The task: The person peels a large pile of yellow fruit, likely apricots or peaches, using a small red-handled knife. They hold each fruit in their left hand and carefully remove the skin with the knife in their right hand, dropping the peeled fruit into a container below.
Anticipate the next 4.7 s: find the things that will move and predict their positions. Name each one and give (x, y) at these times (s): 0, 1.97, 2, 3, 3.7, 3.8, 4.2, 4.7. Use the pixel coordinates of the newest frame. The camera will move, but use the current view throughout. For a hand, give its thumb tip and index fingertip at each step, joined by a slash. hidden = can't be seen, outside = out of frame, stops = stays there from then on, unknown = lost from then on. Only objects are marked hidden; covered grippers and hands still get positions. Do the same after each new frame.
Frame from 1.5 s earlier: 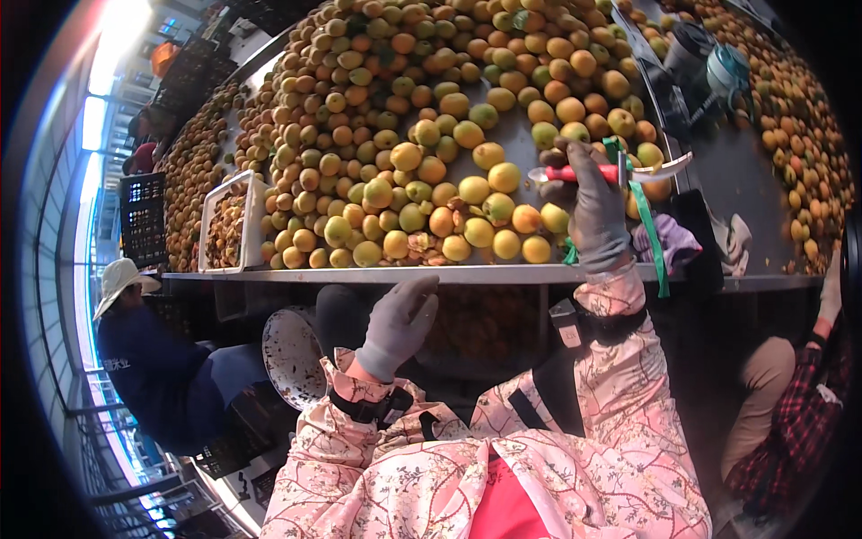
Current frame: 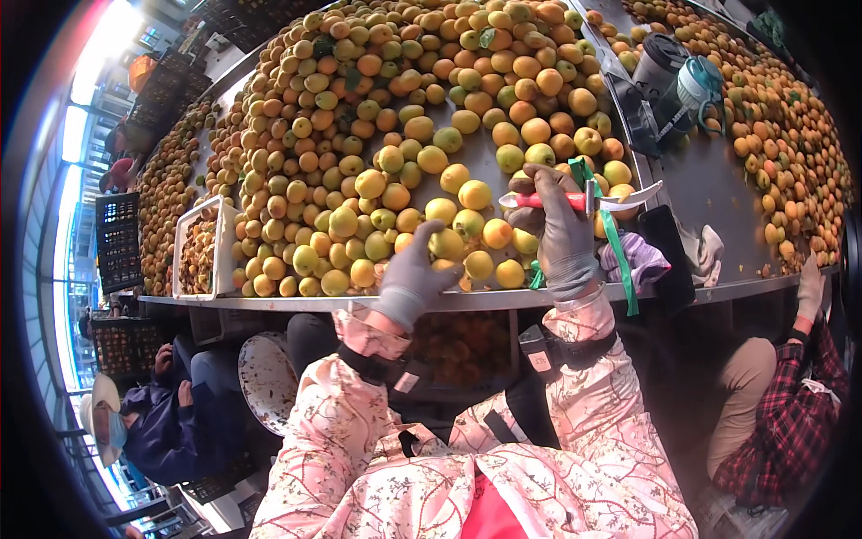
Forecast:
red-handled knife: (579, 202) (606, 202) (601, 201) (507, 215) (477, 235) (469, 235) (462, 233) (464, 229)
left hand: (461, 267)/(436, 229) (469, 309)/(471, 286) (468, 318)/(470, 296) (449, 378)/(451, 363) (475, 347)/(494, 339) (471, 344)/(491, 336) (467, 349)/(484, 337) (472, 345)/(492, 329)
right hand: (545, 173)/(528, 170) (580, 165)/(564, 161) (575, 167)/(559, 163) (476, 194)/(469, 197) (446, 221)/(441, 222) (438, 219)/(434, 222) (431, 221)/(428, 222) (434, 215)/(430, 216)

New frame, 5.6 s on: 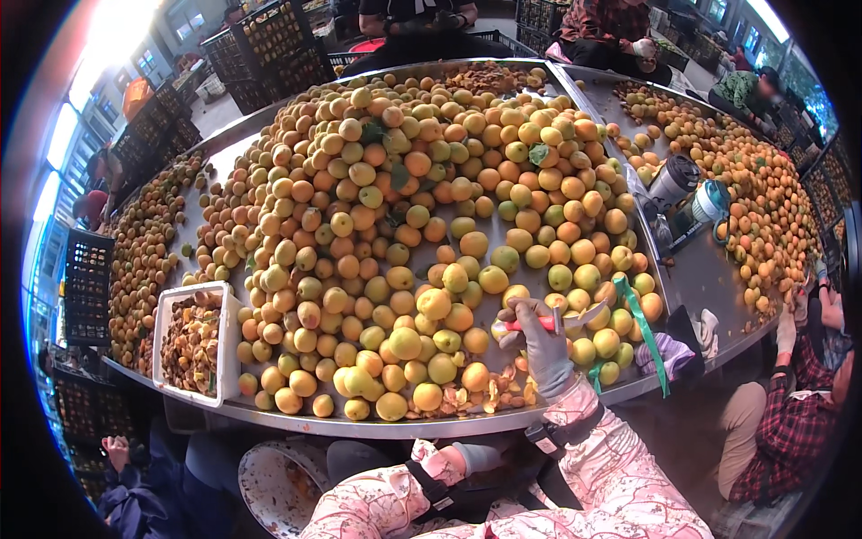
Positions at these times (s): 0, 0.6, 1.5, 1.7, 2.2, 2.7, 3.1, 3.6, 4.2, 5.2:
red-handled knife: (550, 323) (546, 328) (539, 333) (537, 332) (534, 333) (534, 334) (533, 335) (562, 314) (619, 305) (634, 304)
left hand: (512, 451)/(520, 441) (513, 453)/(519, 442) (514, 451)/(519, 438) (512, 453)/(518, 439) (510, 453)/(517, 440) (515, 450)/(518, 439) (513, 448)/(518, 439) (524, 462)/(529, 445) (448, 395)/(438, 376) (384, 367)/(371, 354)
right hand: (524, 304)/(511, 305) (521, 310)/(506, 309) (513, 316)/(500, 315) (508, 317)/(496, 316) (508, 318)/(496, 317) (507, 320)/(496, 318) (505, 319)/(494, 318) (534, 303)/(533, 288) (602, 293)/(590, 311) (620, 296)/(609, 306)

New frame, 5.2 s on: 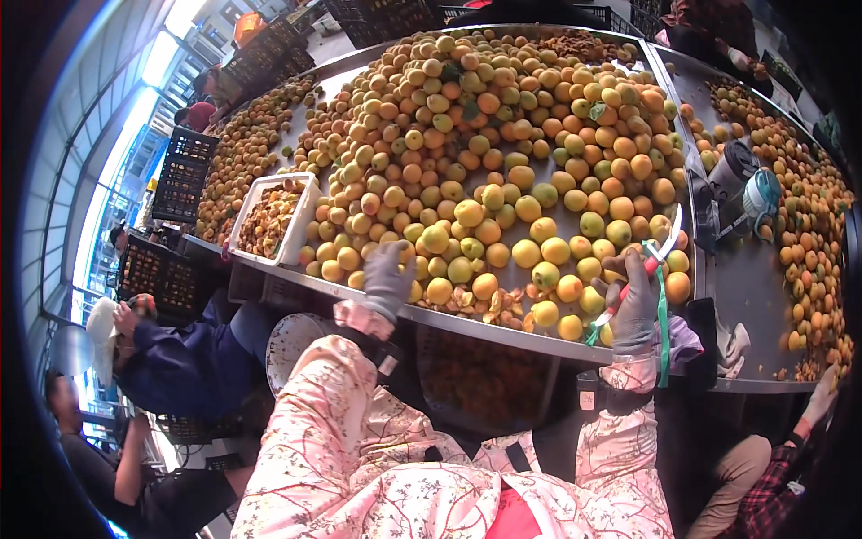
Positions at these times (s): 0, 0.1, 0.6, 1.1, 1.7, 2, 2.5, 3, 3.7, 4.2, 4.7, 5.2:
red-handled knife: (651, 265) (655, 263) (641, 263) (627, 264) (615, 261) (612, 260) (606, 262) (595, 263) (586, 262) (585, 254) (554, 249) (538, 249)
left hand: (417, 259)/(410, 244) (396, 256)/(385, 237) (394, 286)/(372, 251) (392, 286)/(372, 252) (391, 272)/(369, 255) (390, 269)/(369, 253) (390, 271)/(369, 253) (391, 269)/(371, 254) (391, 269)/(369, 253) (389, 269)/(369, 257) (388, 269)/(368, 252) (480, 278)/(489, 269)
right hand: (636, 250)/(625, 259) (638, 247)/(627, 256) (623, 249)/(608, 259) (610, 251)/(603, 257) (597, 247)/(587, 252) (593, 249)/(587, 255) (587, 250)/(579, 251) (577, 253)/(567, 261) (566, 251)/(559, 257) (565, 244)/(558, 249) (535, 240)/(531, 252) (517, 241)/(518, 250)

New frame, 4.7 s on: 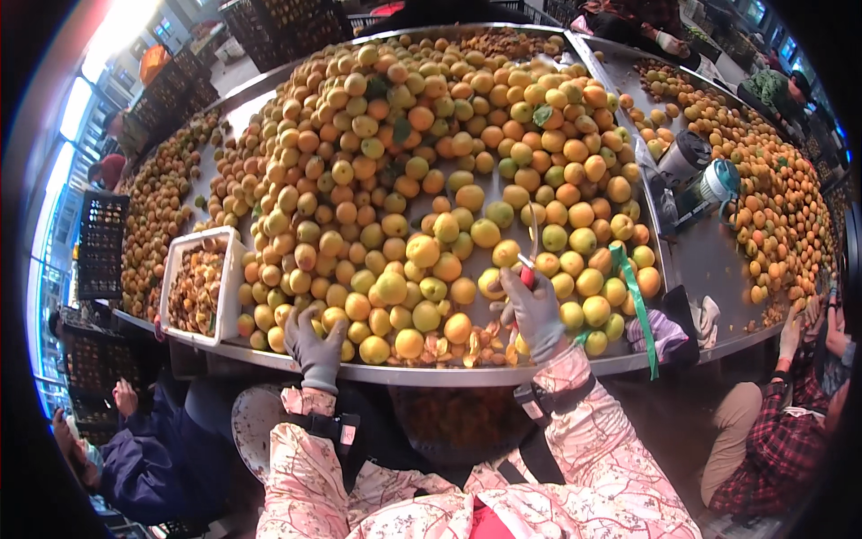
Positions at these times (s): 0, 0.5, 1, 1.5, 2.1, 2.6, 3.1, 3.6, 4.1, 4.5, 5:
red-handled knife: (527, 275) (508, 277) (490, 280) (485, 285) (484, 284) (490, 287) (514, 192) (440, 115) (442, 167) (457, 294) (458, 303)
yellow-orange apricot: hidden hidden hidden hidden hidden hidden hidden hidden (419, 179) (417, 291) (402, 284)
left hand: (341, 325)/(315, 311) (456, 324)/(462, 311) (452, 326)/(459, 317) (463, 330)/(466, 317) (466, 332)/(467, 321) (472, 332)/(474, 318) (473, 333)/(473, 317) (445, 322)/(448, 306) (428, 308)/(431, 293) (412, 305)/(416, 265) (410, 303)/(396, 259)
right hand: (506, 269)/(502, 282) (484, 273)/(485, 281) (469, 275)/(470, 286) (464, 281)/(466, 295) (464, 284)/(464, 295) (469, 287)/(467, 293) (486, 189)/(484, 191) (430, 124)/(438, 101) (417, 184)/(424, 169) (433, 313)/(436, 267) (444, 321)/(455, 312)

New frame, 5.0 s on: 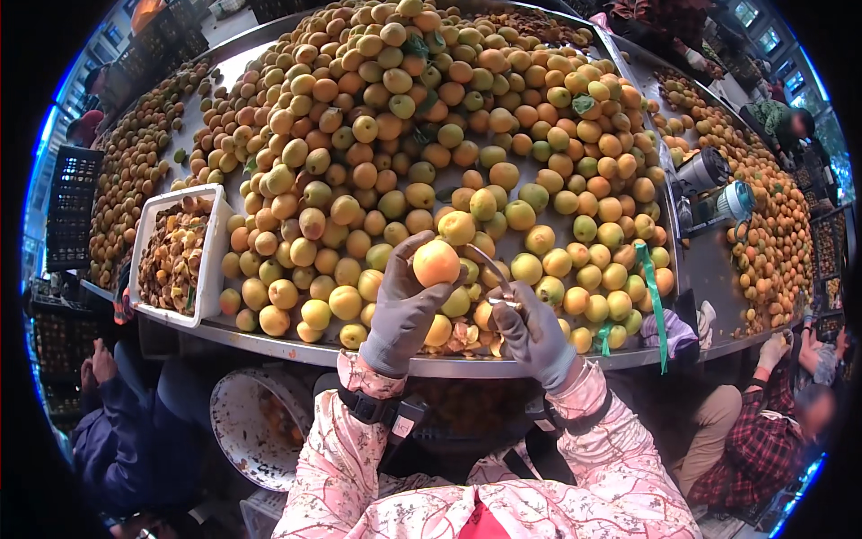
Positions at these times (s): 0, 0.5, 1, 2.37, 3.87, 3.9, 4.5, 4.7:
red-handled knife: (504, 290) (486, 301) (485, 303) (465, 295) (474, 297) (474, 297) (463, 286) (463, 286)
yellow-orange apricot: (435, 264) (433, 266) (439, 271) (445, 274) (455, 267) (456, 267) (446, 261) (447, 264)
left hand: (444, 287)/(428, 235) (451, 289)/(434, 233) (460, 298)/(437, 237) (431, 262)/(448, 261) (430, 257)/(473, 265) (430, 256)/(474, 265) (444, 260)/(454, 254) (445, 255)/(457, 259)
right hand: (493, 310)/(495, 299) (481, 327)/(482, 308) (474, 325)/(482, 309) (449, 309)/(459, 293) (452, 305)/(461, 294) (452, 304)/(462, 292) (449, 300)/(461, 290) (448, 299)/(461, 284)

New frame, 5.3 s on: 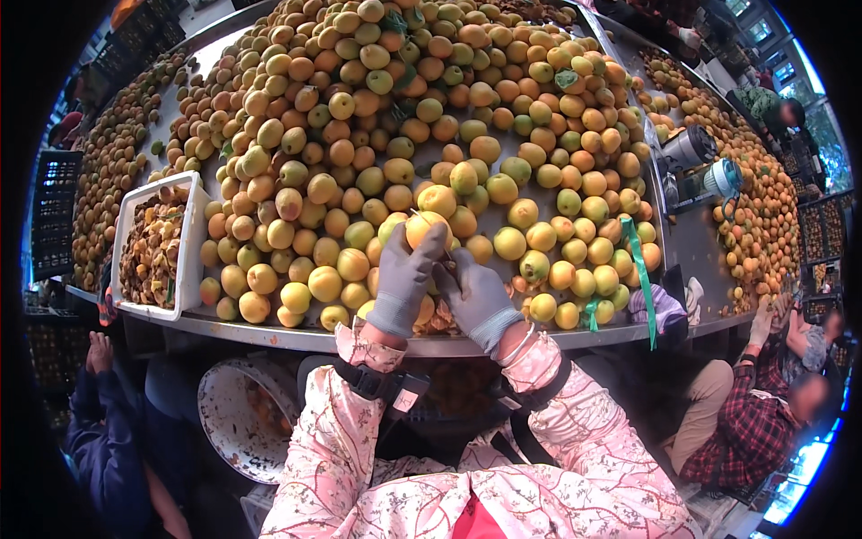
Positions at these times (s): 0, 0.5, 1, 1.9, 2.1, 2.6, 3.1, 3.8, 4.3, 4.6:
red-handled knife: (444, 256) (442, 259) (442, 261) (480, 317) (486, 326) (516, 316) (531, 308) (532, 311) (525, 316) (528, 325)
yellow-orange apricot: (427, 233) (426, 235) (425, 234) (453, 267) (459, 272) (498, 255) (518, 247) (519, 244) (509, 254) (514, 259)
left hand: (435, 222)/(436, 224) (423, 219)/(436, 239) (427, 227)/(429, 222) (469, 274)/(452, 253) (472, 277)/(457, 255) (430, 268)/(437, 240) (451, 269)/(446, 238) (490, 306)/(495, 285) (431, 379)/(435, 361) (420, 379)/(425, 367)
right hand: (432, 270)/(446, 256) (431, 271)/(446, 254) (433, 272)/(449, 265) (453, 303)/(451, 246) (456, 303)/(457, 251) (498, 286)/(494, 229) (526, 278)/(515, 221) (525, 269)/(515, 230) (514, 281)/(503, 248) (515, 290)/(508, 272)

